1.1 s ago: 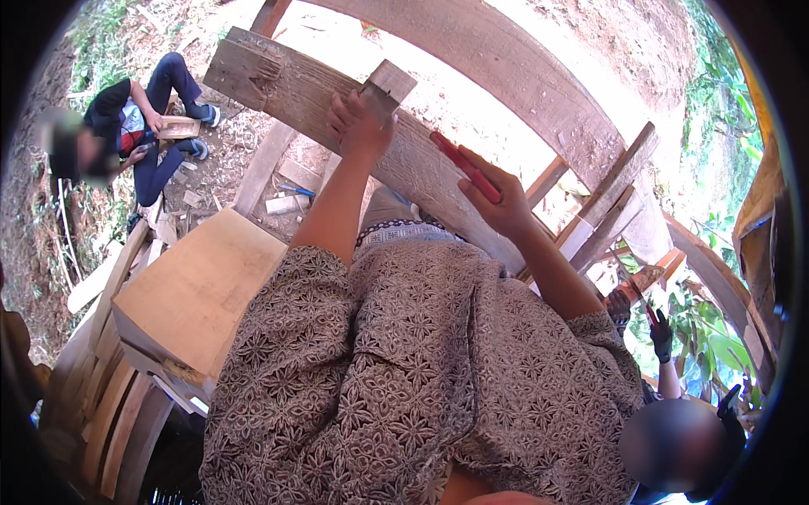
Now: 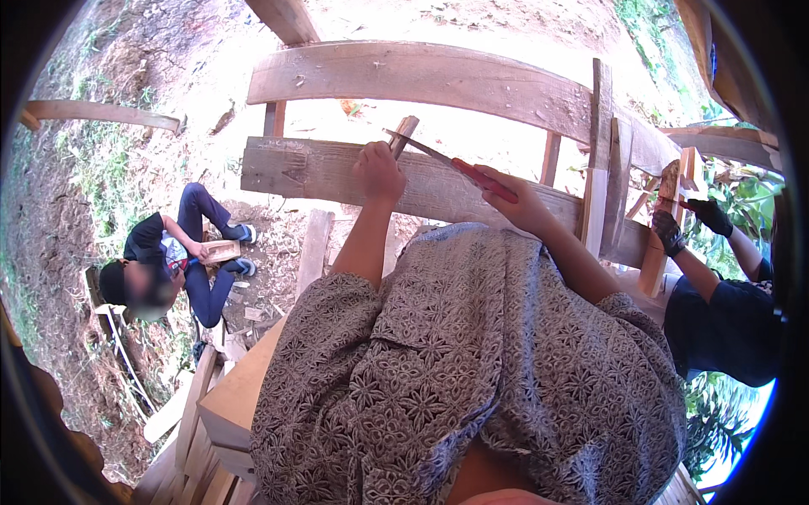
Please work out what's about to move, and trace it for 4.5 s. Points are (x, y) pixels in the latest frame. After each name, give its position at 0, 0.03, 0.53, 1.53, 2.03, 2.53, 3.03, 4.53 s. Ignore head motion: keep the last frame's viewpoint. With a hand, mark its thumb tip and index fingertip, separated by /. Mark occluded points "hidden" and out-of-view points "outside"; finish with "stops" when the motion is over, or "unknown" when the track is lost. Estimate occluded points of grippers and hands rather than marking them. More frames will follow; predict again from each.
small wooden block: (401, 138) (402, 138) (411, 145) (392, 163) (389, 168) (384, 163) (425, 213) (500, 201)
hand saw with red handle: (453, 164) (454, 164) (454, 162) (421, 138) (531, 166) (541, 152) (502, 146) (518, 164)
left hand: (393, 164)/(386, 153) (394, 165)/(386, 154) (407, 171)/(400, 160) (381, 170)/(363, 151) (397, 160)/(406, 124) (359, 137)/(345, 144) (377, 198)/(389, 210) (463, 236)/(454, 227)
right hand: (485, 196)/(477, 168) (486, 196)/(477, 168) (494, 193)/(484, 164) (458, 163)/(450, 138) (577, 207)/(562, 188) (525, 210)/(531, 179) (476, 173)/(469, 155) (507, 200)/(494, 208)

